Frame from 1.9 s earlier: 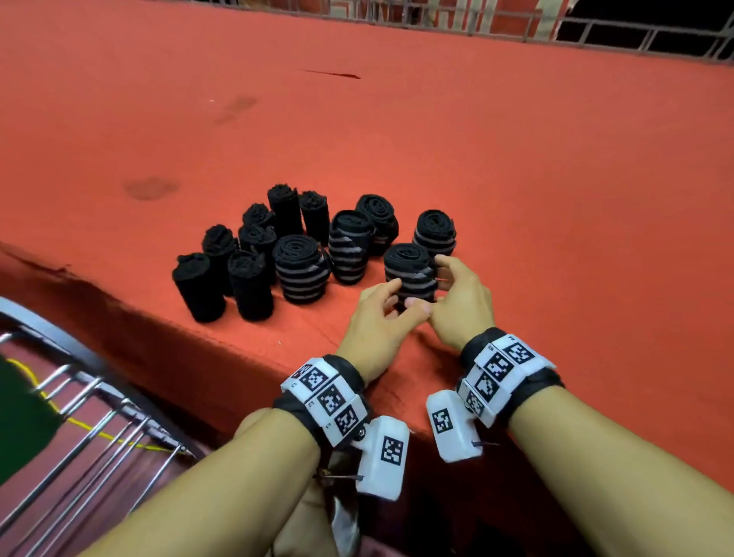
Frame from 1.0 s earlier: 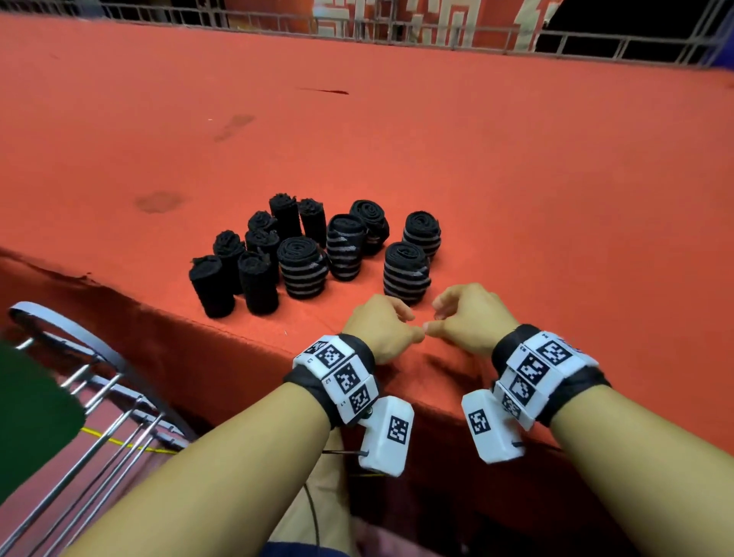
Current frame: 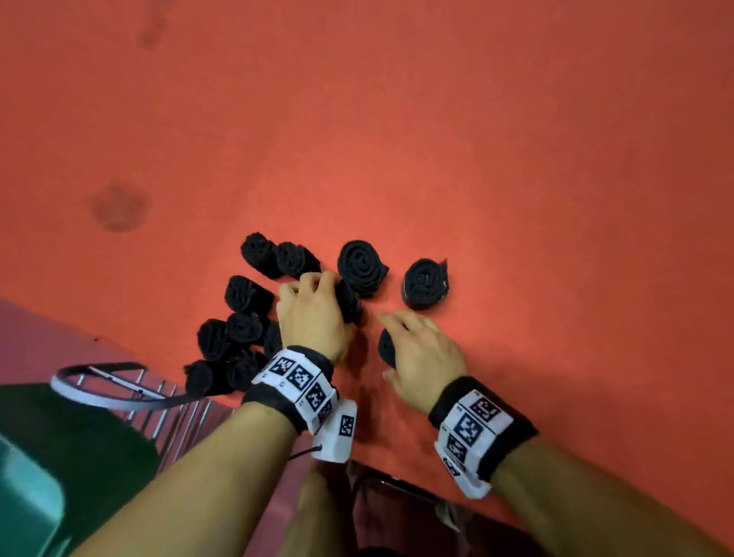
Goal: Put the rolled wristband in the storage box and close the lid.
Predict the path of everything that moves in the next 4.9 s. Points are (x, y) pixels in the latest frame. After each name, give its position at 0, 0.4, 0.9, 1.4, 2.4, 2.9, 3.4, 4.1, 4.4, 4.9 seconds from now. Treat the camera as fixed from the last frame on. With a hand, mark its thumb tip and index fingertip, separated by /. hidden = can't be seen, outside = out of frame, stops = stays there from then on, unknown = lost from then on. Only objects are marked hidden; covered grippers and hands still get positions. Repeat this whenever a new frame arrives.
grey-striped rolled wristband: (389, 347) (394, 347) (395, 320) (171, 299) outside outside outside outside hidden hidden
tall grey-striped rolled wristband: (347, 302) (353, 301) (324, 284) (31, 313) outside outside outside hidden hidden hidden
left hand: (353, 323)/(334, 279) (348, 317)/(336, 279) (339, 316)/(332, 262) (119, 344)/(58, 281) outside outside outside outside outside outside
right hand: (385, 367)/(380, 314) (402, 369)/(398, 329) (380, 347)/(396, 287) (167, 348)/(145, 266) outside outside outside outside outside outside

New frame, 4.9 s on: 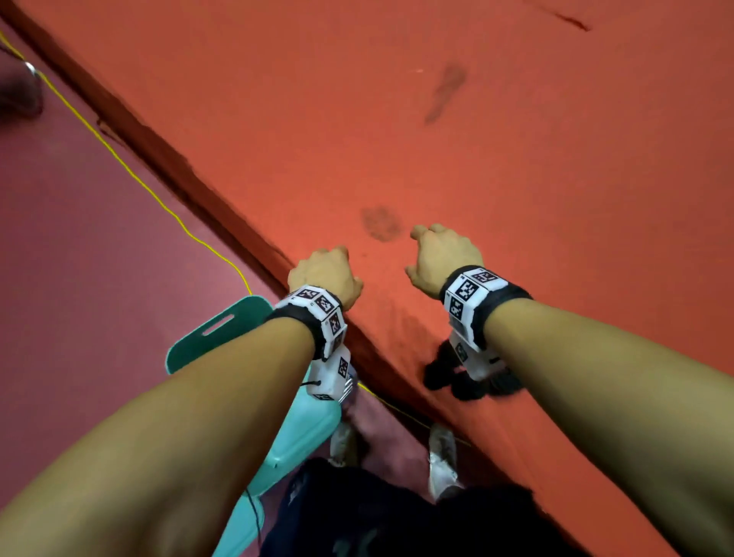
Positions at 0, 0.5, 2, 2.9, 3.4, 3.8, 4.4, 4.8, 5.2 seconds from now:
dark striped rolled wristband: (559, 342) (559, 342) (560, 347) (557, 352) (540, 296) (428, 269) (262, 346) (244, 378) (256, 383)
grey-striped rolled wristband: (612, 374) (612, 374) (616, 374) (677, 421) (647, 333) (530, 277) (315, 304) (249, 356) (254, 368)
left hand: (359, 280)/(345, 262) (569, 324)/(557, 302) (591, 353)/(587, 326) (585, 363)/(587, 343) (569, 312)/(568, 287) (452, 286)/(446, 257) (272, 361)/(255, 336) (243, 395)/(225, 372) (246, 395)/(230, 377)
right hand: (409, 266)/(414, 238) (654, 359)/(670, 340) (621, 387)/(619, 369) (670, 432)/(678, 410) (639, 349)/(643, 318) (528, 298)/(523, 262) (320, 323)/(306, 293) (269, 371)/(246, 343) (262, 377)/(254, 347)

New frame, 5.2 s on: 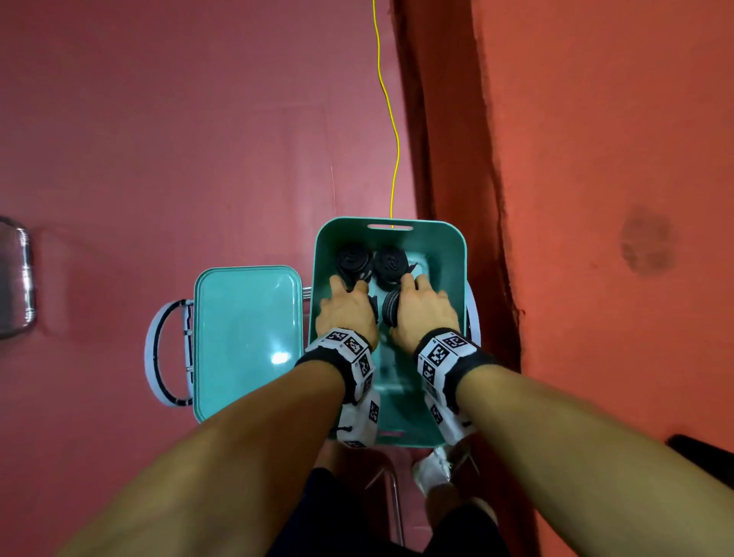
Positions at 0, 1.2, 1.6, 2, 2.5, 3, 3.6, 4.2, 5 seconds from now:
wide grey-striped rolled wristband: (642, 544) (642, 544) (642, 544) (642, 544) (642, 544) (639, 529) (647, 538) outside outside
black rolled wristband: (622, 478) (622, 478) (622, 478) (622, 478) (627, 477) (631, 477) hidden hidden outside
left hand: (366, 327)/(361, 293) (372, 318)/(352, 283) (504, 313)/(490, 267) outside outside (677, 514)/(670, 485) (681, 547)/(651, 477) (685, 545)/(658, 490) outside
right hand: (395, 326)/(407, 285) (388, 321)/(402, 286) (518, 328)/(549, 295) outside outside outside/(678, 535) outside/(678, 548) outside outside

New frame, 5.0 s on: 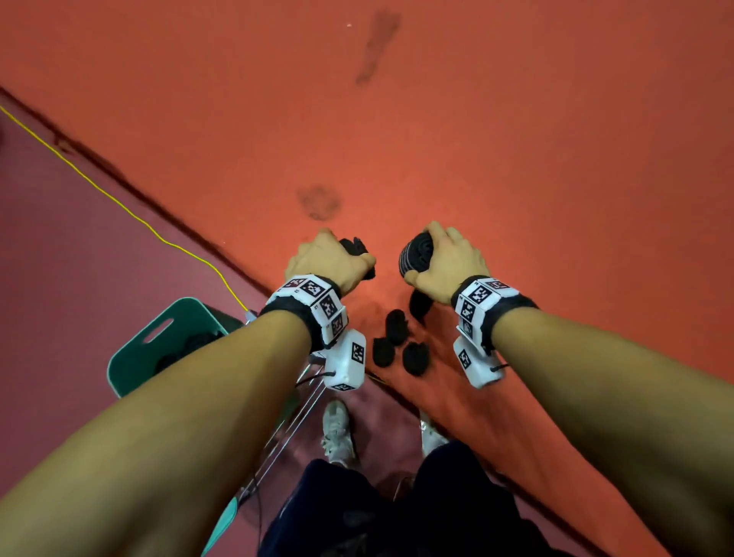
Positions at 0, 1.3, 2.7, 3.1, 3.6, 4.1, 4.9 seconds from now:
wide grey-striped rolled wristband: (416, 255) (194, 407) (221, 428) (217, 422) stops
black rolled wristband: (357, 253) (136, 406) (148, 407) (150, 391) (220, 374) (207, 373) (250, 391)
left hand: (371, 259)/(339, 254) (136, 410)/(126, 405) (145, 409)/(135, 399) (148, 392)/(139, 385) (223, 376)/(213, 371) (212, 376)/(199, 371) (242, 389)/(231, 388)
right hand: (405, 274)/(424, 240) (196, 426)/(198, 390) (207, 416)/(212, 410) (209, 409)/(216, 393) (225, 375)/(221, 357) (205, 380)/(205, 365) (221, 372)/(213, 366)

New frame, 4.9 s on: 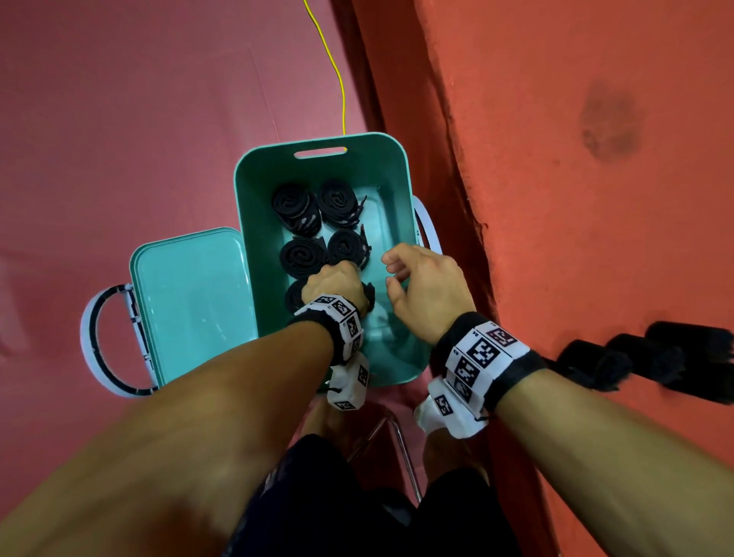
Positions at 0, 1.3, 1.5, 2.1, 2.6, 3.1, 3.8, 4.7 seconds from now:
black rolled wristband: hidden hidden hidden (591, 376) (423, 279) hidden hidden hidden
black rolled wristband: hidden (613, 426) (602, 418) (610, 407) (467, 307) (364, 311) (355, 327) hidden
left hand: (369, 294)/(351, 280) (630, 413)/(618, 372) (590, 423)/(587, 374) (599, 398)/(583, 354) (440, 298)/(428, 264) (342, 327)/(333, 302) (339, 335)/(325, 322) (349, 309)/(340, 300)
right hand: (391, 280)/(383, 263) (640, 426)/(654, 401) (606, 439)/(628, 408) (610, 430)/(625, 404) (458, 333)/(461, 296) (365, 328)/(367, 302) (354, 342)/(352, 337) (372, 308)/(382, 296)

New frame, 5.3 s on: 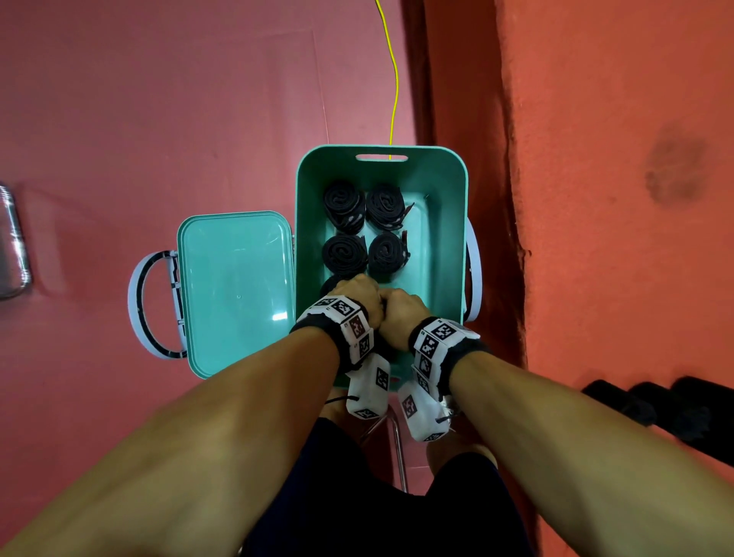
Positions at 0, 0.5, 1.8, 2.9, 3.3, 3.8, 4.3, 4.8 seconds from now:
black rolled wristband: (617, 401) (617, 401) (620, 409) (418, 257) (394, 293) (391, 287) stops
black rolled wristband: (663, 408) (663, 408) (658, 410) (456, 275) (418, 282) hidden hidden hidden
left hand: (376, 305)/(378, 303) (385, 304)/(390, 290) (641, 441)/(649, 401) (429, 285)/(436, 248) (391, 316)/(400, 283) (372, 314)/(383, 291) (374, 305)/(376, 280) (380, 314)/(366, 290)
right hand: (380, 320)/(373, 315) (397, 313)/(392, 302) (692, 465)/(690, 405) (464, 316)/(466, 274) (428, 302)/(424, 277) (425, 296)/(418, 280) (414, 301)/(411, 282) (402, 309)/(411, 283)

